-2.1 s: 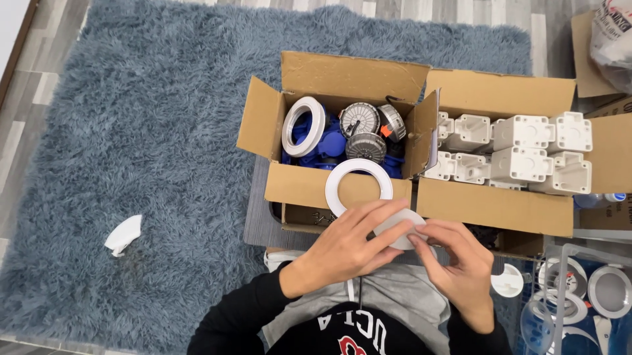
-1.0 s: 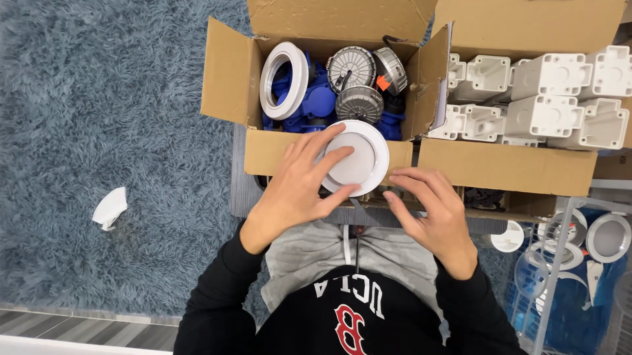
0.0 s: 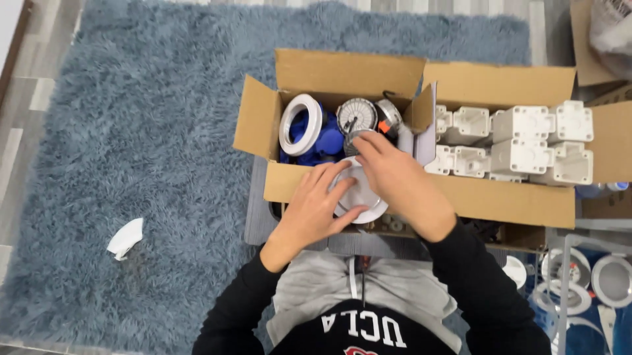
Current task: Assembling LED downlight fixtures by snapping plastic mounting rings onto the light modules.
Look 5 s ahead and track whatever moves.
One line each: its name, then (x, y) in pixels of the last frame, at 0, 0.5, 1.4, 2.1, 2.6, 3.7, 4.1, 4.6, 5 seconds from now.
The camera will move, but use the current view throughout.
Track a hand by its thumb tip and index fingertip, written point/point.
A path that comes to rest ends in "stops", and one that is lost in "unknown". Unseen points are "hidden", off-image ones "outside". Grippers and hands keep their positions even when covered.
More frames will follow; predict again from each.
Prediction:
grey finned LED module: (359, 142) (357, 145) (362, 169) (380, 202) (377, 192) (366, 190) (361, 190) (357, 190) (356, 190)
left hand: (362, 205)/(355, 180) (354, 210)/(347, 183) (360, 202)/(331, 149) (359, 206)/(366, 176) (365, 208)/(361, 163) (355, 202)/(356, 170) (352, 199)/(353, 172) (348, 199)/(347, 175) (348, 200)/(347, 175)
right hand: (361, 155)/(354, 142) (360, 152)/(361, 136) (382, 192)/(386, 170) (397, 217)/(408, 186) (403, 186)/(414, 176) (391, 189)/(384, 173) (381, 193)/(376, 179) (374, 195)/(369, 183) (371, 197)/(369, 185)

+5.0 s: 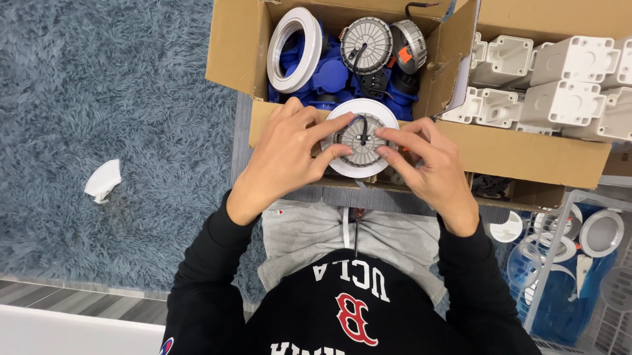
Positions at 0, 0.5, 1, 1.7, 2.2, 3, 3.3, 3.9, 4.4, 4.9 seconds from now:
white plastic mounting ring: (361, 138) (366, 135) (388, 158) (415, 216) (414, 206) (398, 215) (395, 199) (417, 225) (443, 233) outside
grey finned LED module: (361, 139) (363, 138) (368, 157) (381, 201) (381, 195) (371, 208) (373, 203) (381, 214) (396, 222) (591, 281)
left hand: (351, 150)/(352, 119) (359, 171)/(385, 119) (377, 191)/(394, 132) (387, 242)/(402, 169) (388, 230)/(400, 161) (374, 240)/(387, 186) (385, 244)/(394, 193) (390, 239)/(393, 193) (402, 252)/(414, 188) (416, 265)/(430, 228)
right hand: (378, 147)/(377, 133) (378, 147)/(377, 130) (399, 185)/(434, 120) (376, 255)/(427, 184) (383, 249)/(425, 163) (399, 190)/(360, 144) (394, 204)/(373, 166) (409, 256)/(395, 171) (419, 272)/(421, 171) outside/(613, 239)

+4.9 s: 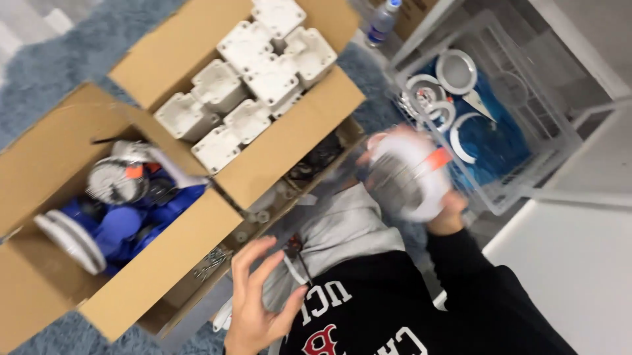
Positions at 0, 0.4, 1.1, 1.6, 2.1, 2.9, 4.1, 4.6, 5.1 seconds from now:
white plastic mounting ring: (413, 177) (478, 71) (436, 97) (421, 111) stops
frosted diffuser disc: hidden hidden (436, 97) (421, 111) stops
grey finned LED module: (397, 182) (475, 77) hidden hidden hidden hidden hidden (385, 135) (385, 135)
white plastic mounting ring: (71, 242) (71, 242) (71, 242) (71, 242) (59, 257) (29, 295) (178, 244) (179, 240) (176, 249)
left hand: (304, 286)/(282, 254) (332, 290)/(327, 267) (327, 284)/(322, 266) (145, 284)/(125, 269) (109, 203)/(53, 191) (50, 309)/outside (198, 279)/(154, 261) (193, 279)/(164, 267) (196, 282)/(169, 271)
right hand: (458, 204)/(392, 130) (460, 78)/(491, 56) (432, 87)/(449, 69) (460, 61)/(465, 61) (394, 82)/(392, 55) (296, 224)/(287, 197) (222, 252)/(266, 216) (258, 218)/(272, 195) (276, 201)/(262, 198)

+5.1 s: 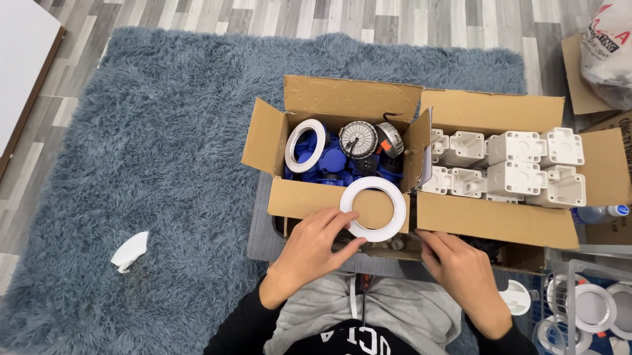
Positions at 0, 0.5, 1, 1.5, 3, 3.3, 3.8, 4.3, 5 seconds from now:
frosted diffuser disc: hidden (423, 242) (404, 247) (372, 208) (370, 207) (368, 204) (368, 204) (368, 204) hidden
grey finned LED module: (357, 139) (357, 139) (357, 139) (357, 139) (357, 139) (357, 139) (355, 136) (357, 135) (374, 194)
left hand: (363, 239)/(357, 216) (394, 257)/(391, 238) (415, 266)/(413, 242) (385, 228)/(378, 203) (377, 215)/(375, 201) (346, 182)/(343, 162) (359, 148)/(353, 118) (364, 151)/(360, 115) (387, 221)/(391, 169)
right hand: (427, 246)/(422, 235) (448, 255)/(443, 245) (424, 255)/(427, 243) (416, 250)/(425, 230) (409, 250)/(412, 237) (414, 250)/(417, 238) (417, 250)/(420, 239) (422, 245)/(427, 234) (384, 223)/(403, 191)

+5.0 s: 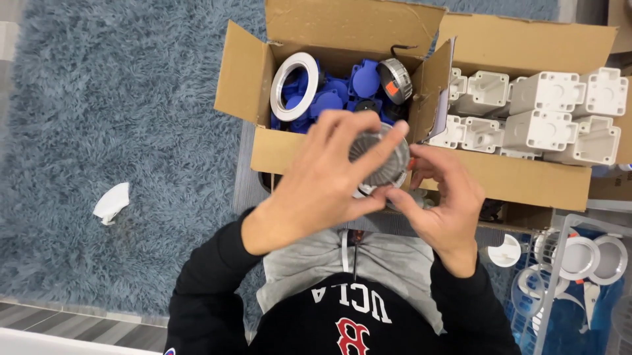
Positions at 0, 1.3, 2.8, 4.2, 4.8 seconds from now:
white plastic mounting ring: (373, 176) (373, 176) (378, 162) (416, 227) (438, 242)
grey finned LED module: (378, 156) (375, 166) (377, 168) (396, 227) (419, 244)
left hand: (391, 187)/(402, 128) (364, 184)/(368, 141) (368, 192)/(383, 153) (391, 245)/(407, 196) (411, 252)/(428, 214)
right hand: (388, 191)/(413, 153) (394, 171)/(392, 150) (390, 172)/(400, 146) (394, 275)/(426, 191) (435, 281)/(454, 216)

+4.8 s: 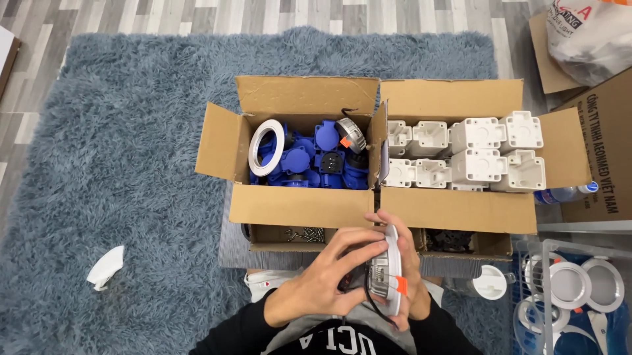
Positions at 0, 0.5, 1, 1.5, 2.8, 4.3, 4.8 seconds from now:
white plastic mounting ring: (393, 269) (423, 280) outside outside hidden (573, 281) (573, 281)
grey finned LED module: (378, 273) (407, 282) outside outside hidden (559, 277) (559, 277)
white plastic mounting ring: (266, 147) (266, 147) (266, 147) (266, 147) (268, 137) (330, 208) (326, 205)
left hand: (378, 283)/(383, 244) (388, 308)/(391, 245) (384, 291)/(390, 275) (386, 291)/(391, 283) (278, 155)/(275, 133) (315, 242)/(318, 218) (378, 267)/(376, 236)
right hand: (400, 308)/(404, 243) (437, 331)/(423, 240) outside (612, 264)/outside unknown

